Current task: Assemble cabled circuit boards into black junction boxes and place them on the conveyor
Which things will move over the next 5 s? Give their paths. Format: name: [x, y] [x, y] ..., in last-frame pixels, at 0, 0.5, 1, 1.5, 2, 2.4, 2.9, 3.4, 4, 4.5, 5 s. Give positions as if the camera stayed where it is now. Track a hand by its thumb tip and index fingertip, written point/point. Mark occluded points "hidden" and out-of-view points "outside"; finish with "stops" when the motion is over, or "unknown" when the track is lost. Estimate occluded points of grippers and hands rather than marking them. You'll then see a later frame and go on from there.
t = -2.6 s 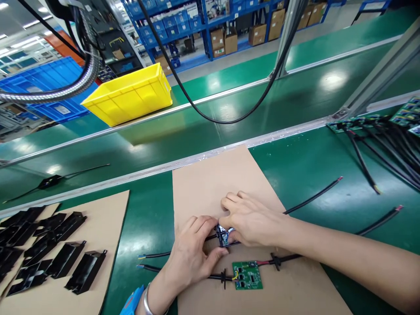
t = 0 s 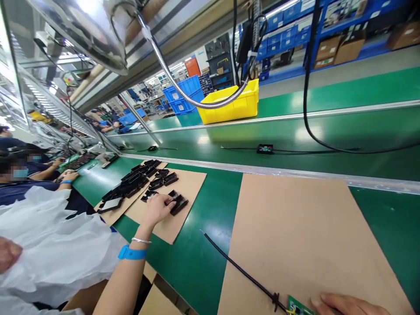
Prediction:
green circuit board with cables: [300, 307] [300, 307] outside outside [340, 274] [322, 274] [318, 271] [326, 266] [326, 271] [319, 266] [349, 267]
black junction box: hidden hidden [235, 210] [351, 283] [351, 283] [327, 276] [324, 269] [341, 273] [335, 273] [323, 265] [358, 271]
black junction box: [172, 199] [173, 187] [247, 208] [311, 241] stops
black junction box: [179, 206] [179, 193] [261, 193] [313, 215] stops
left hand: [174, 199]/[172, 194] [178, 182]/[176, 177] [249, 209]/[250, 208] [339, 304]/[332, 277] [320, 271]/[313, 277] [307, 288]/[311, 260] [302, 287]/[307, 256] [297, 259]/[302, 271] [286, 262]/[297, 263] [286, 261]/[295, 272] [318, 290]/[345, 301]

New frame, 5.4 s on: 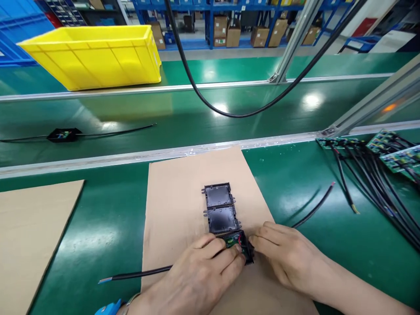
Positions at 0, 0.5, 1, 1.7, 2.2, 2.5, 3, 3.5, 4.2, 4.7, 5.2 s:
green circuit board with cables: [233, 242] [234, 239] [232, 243] [235, 252] [215, 121] [85, 126] stops
black junction box: [239, 247] [238, 242] [238, 247] [236, 254] [215, 121] [85, 126] stops
green circuit board with cables: hidden hidden hidden hidden hidden outside outside [413, 206] [408, 153] [283, 217] [251, 223]
green circuit board with cables: hidden hidden hidden hidden hidden hidden outside [351, 195] [332, 157] [272, 246] [249, 245]
green circuit board with cables: hidden hidden hidden hidden hidden hidden outside [373, 210] [349, 170] outside [265, 282]
green circuit board with cables: hidden hidden hidden hidden hidden hidden [410, 161] [303, 195] [279, 165] [273, 312] [250, 287]
left hand: [232, 268]/[245, 259] [233, 274]/[246, 257] [226, 276]/[244, 264] [185, 272]/[193, 268] [181, 129]/[180, 129] unknown
right hand: [266, 245]/[254, 258] [257, 251]/[257, 256] [262, 241]/[250, 242] [277, 238]/[270, 243] [240, 125]/[236, 117] [390, 138]/[396, 131] outside outside [409, 243]/[406, 204] [357, 293]/[364, 267] [259, 238]/[251, 223]

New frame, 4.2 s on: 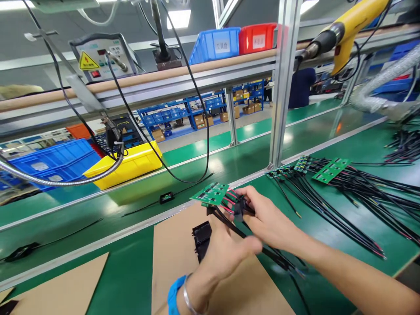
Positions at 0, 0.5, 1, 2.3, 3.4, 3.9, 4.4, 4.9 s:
black junction box: [201, 232] [201, 232] [201, 232] [201, 232] [201, 232] [199, 252] stops
green circuit board with cables: [217, 187] [213, 222] [220, 243] [227, 257] [200, 228] [200, 251] [199, 255] [196, 253]
green circuit board with cables: [213, 192] [220, 244] [226, 263] [221, 269] [217, 292] stops
green circuit board with cables: [209, 195] [224, 267] [226, 276] [223, 279] [212, 272] hidden hidden hidden
green circuit board with cables: [204, 199] [233, 296] [235, 307] outside outside hidden hidden hidden
left hand: [249, 232]/[229, 194] outside/[222, 285] outside/[226, 307] [214, 312]/[219, 294] [200, 225]/[201, 226] [196, 264]/[201, 240] [186, 262]/[191, 259] [184, 257]/[191, 259]
right hand: [242, 213]/[235, 200] [255, 252]/[262, 239] [221, 248]/[218, 241] [234, 260]/[236, 262] [207, 224]/[205, 225] [209, 245]/[207, 251] [205, 256]/[207, 252] [204, 254]/[204, 254]

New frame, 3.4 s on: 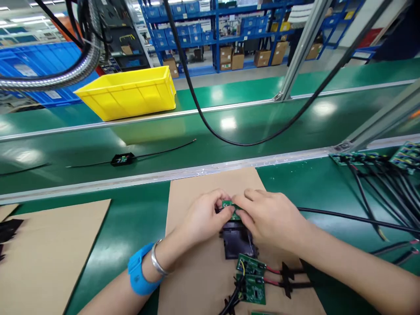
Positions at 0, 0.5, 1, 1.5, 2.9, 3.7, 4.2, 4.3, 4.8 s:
black junction box: [233, 220] [225, 242] [223, 242] [222, 241] [223, 238] [233, 237] [233, 238] [233, 238] [236, 235]
green circuit board with cables: [230, 211] [226, 241] [222, 241] [220, 240] [223, 237] [233, 234] [232, 236] [232, 236] [236, 236]
left hand: [231, 208]/[231, 208] [221, 258]/[229, 226] [204, 245]/[211, 243] [203, 242]/[212, 246] [207, 249]/[225, 251] [216, 261]/[242, 249] [226, 257]/[236, 250] [225, 258]/[235, 252] [217, 254]/[230, 254]
right hand: [242, 209]/[236, 207] [238, 235]/[235, 242] [230, 243]/[234, 242] [229, 242]/[231, 245] [232, 237]/[230, 238] [264, 236]/[255, 232] [249, 234]/[257, 246] stops

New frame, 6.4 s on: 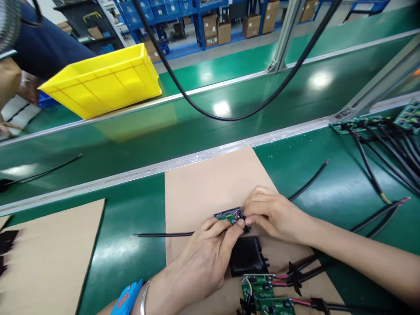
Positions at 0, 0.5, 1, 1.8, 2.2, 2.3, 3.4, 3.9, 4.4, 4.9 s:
black junction box: [232, 220] [223, 227] [232, 225] [241, 234] [237, 241] [236, 239] [236, 244] [218, 210] [198, 138] [198, 138]
green circuit board with cables: [231, 218] [223, 227] [232, 224] [240, 233] [236, 241] [236, 240] [237, 245] [218, 210] [198, 138] [198, 138]
green circuit board with cables: [257, 285] [257, 285] [257, 285] [257, 285] [257, 285] [257, 285] [257, 285] [257, 285] [257, 285] [239, 237]
left hand: [221, 247]/[244, 226] [229, 246]/[235, 235] [238, 242]/[242, 218] [229, 225]/[233, 212] [200, 225]/[205, 220] [202, 230]/[206, 224] [223, 244]/[231, 218] [186, 207]/[188, 209] [211, 199]/[212, 194] [238, 243]/[237, 254]
right hand: [244, 218]/[248, 223] [253, 217]/[246, 218] [253, 219]/[252, 225] [250, 217]/[246, 220] [240, 215]/[237, 211] [228, 219]/[231, 211] [273, 213]/[268, 206] [266, 185]/[262, 189] [251, 196]/[256, 201] [262, 233]/[261, 241]

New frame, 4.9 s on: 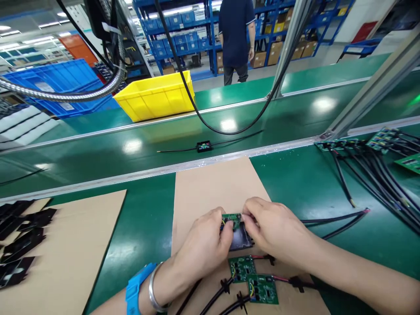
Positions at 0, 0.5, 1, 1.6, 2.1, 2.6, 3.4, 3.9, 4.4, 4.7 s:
black junction box: [240, 237] [231, 237] [233, 237] [226, 238] [227, 235] [227, 237] [229, 234] [228, 236] [226, 234] [225, 234]
green circuit board with cables: [231, 221] [231, 234] [232, 234] [226, 235] [226, 232] [226, 234] [228, 232] [227, 232] stops
left hand: [229, 221]/[228, 229] [221, 250]/[222, 231] [225, 249]/[227, 224] [220, 250]/[227, 225] [213, 237]/[218, 243] [215, 233]/[213, 248] [216, 231]/[218, 238] [215, 239]/[217, 250] [214, 236]/[220, 236] [214, 235]/[219, 237]
right hand: [247, 216]/[246, 221] [246, 235]/[240, 237] [238, 229]/[237, 233] [231, 235]/[233, 233] [232, 232]/[237, 241] [231, 236]/[233, 242] [235, 235]/[228, 238] [237, 236]/[233, 241] [222, 258]/[228, 252] [223, 248]/[229, 247]

